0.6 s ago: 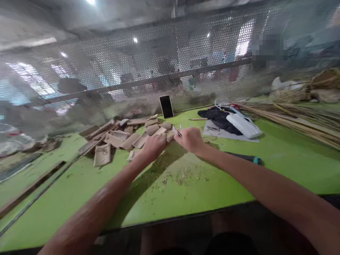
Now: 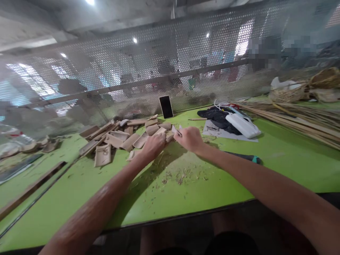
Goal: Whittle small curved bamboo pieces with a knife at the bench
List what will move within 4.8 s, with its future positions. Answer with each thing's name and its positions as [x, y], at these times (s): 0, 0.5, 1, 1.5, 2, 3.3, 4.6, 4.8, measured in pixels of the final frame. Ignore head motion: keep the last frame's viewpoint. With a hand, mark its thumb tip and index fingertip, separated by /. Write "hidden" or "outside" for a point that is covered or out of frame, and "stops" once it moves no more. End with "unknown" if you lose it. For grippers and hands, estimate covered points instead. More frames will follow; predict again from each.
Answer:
folded whitish sandpaper: [176, 130] [172, 134] [171, 139] [176, 130] [172, 136] [176, 131] [170, 138] [176, 132]

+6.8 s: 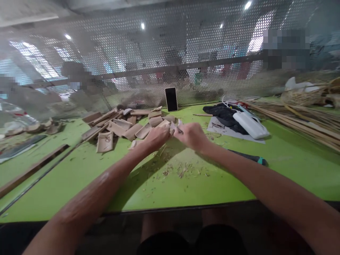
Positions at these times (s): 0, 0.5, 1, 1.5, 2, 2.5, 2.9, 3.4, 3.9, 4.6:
small curved bamboo piece: [172, 130] [171, 133] [172, 132] [174, 129] [170, 131] [173, 131] [177, 135] stops
folded whitish sandpaper: [175, 128] [173, 131] [178, 131] [182, 125] [173, 131] [179, 128] [181, 127] [181, 130] [179, 127] [181, 127]
left hand: [171, 133]/[167, 133] [171, 133]/[168, 134] [167, 134]/[166, 133] [171, 132]/[166, 132] [167, 134]/[167, 135] [175, 134]/[169, 133] [179, 138]/[173, 136] [175, 136]/[171, 136] stops
right hand: [176, 131]/[179, 135] [176, 132]/[179, 137] [178, 132]/[181, 137] [181, 129]/[183, 134] [176, 132]/[178, 136] [180, 129]/[183, 135] [181, 129]/[186, 138] [182, 129]/[185, 139] [180, 129]/[183, 138] [180, 128]/[184, 141]

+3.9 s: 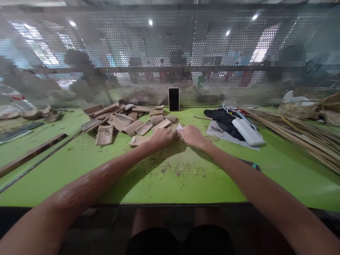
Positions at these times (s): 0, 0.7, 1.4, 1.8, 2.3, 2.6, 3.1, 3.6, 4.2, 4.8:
left hand: [174, 136]/[172, 134] [175, 136]/[170, 135] [175, 137]/[171, 136] [177, 139]/[170, 139] [175, 138]/[171, 140] [174, 139]/[171, 139] [177, 138]/[170, 139] [176, 137]/[168, 138] stops

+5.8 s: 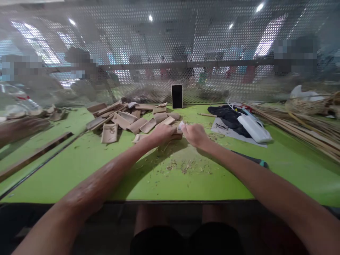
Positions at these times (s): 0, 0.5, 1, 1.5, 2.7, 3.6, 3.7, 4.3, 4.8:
folded whitish sandpaper: [182, 127] [183, 125] [184, 126] [184, 126] [187, 125] [193, 116] [191, 117] [177, 126] [178, 124]
left hand: [181, 136]/[171, 136] [181, 137]/[172, 135] [180, 136]/[172, 135] [181, 136]/[171, 136] [181, 134]/[171, 135] [181, 128]/[183, 123] [180, 127]/[181, 122] [176, 134]/[179, 132] [178, 135]/[174, 137]
right hand: [184, 126]/[187, 135] [184, 125]/[187, 134] [184, 126]/[187, 135] [183, 126]/[187, 135] [191, 121]/[192, 134] [197, 118]/[191, 118] [195, 119]/[187, 118] [178, 132]/[170, 125] [179, 130]/[173, 132]

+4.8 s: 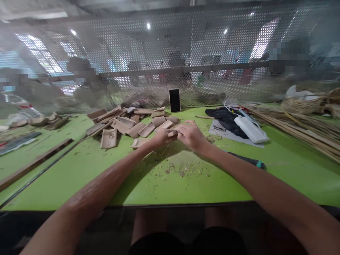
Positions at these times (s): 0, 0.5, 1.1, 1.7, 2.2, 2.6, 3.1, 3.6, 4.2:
folded whitish sandpaper: [175, 128] [173, 129] [179, 128] [173, 129] [177, 130] [173, 135] [173, 134] [174, 133] [170, 137]
left hand: [175, 139]/[172, 141] [176, 137]/[174, 140] [178, 136]/[181, 136] [177, 136]/[177, 139] [178, 137]/[177, 138] [177, 137]/[175, 139] stops
right hand: [176, 135]/[170, 136] [177, 131]/[172, 134] [182, 130]/[176, 128] [176, 133]/[169, 132] [176, 133]/[171, 135] [176, 133]/[171, 135] [176, 132]/[172, 136] [177, 133]/[168, 134] [172, 136]/[165, 135]

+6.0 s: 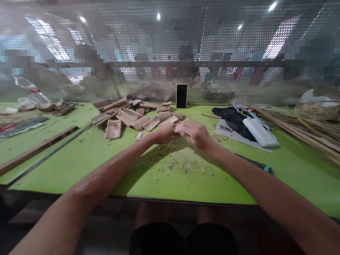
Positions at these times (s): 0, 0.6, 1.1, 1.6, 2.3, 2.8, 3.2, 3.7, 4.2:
folded whitish sandpaper: [180, 130] [180, 128] [178, 130] [174, 133] [175, 128] [170, 132] [179, 122] [176, 127] [178, 125]
right hand: [177, 133]/[175, 133] [177, 133]/[175, 133] [177, 133]/[174, 134] [175, 135]/[171, 135] [176, 131]/[168, 125] [175, 132]/[166, 127] [182, 124]/[175, 120] [178, 131]/[170, 127] [180, 127]/[175, 127]

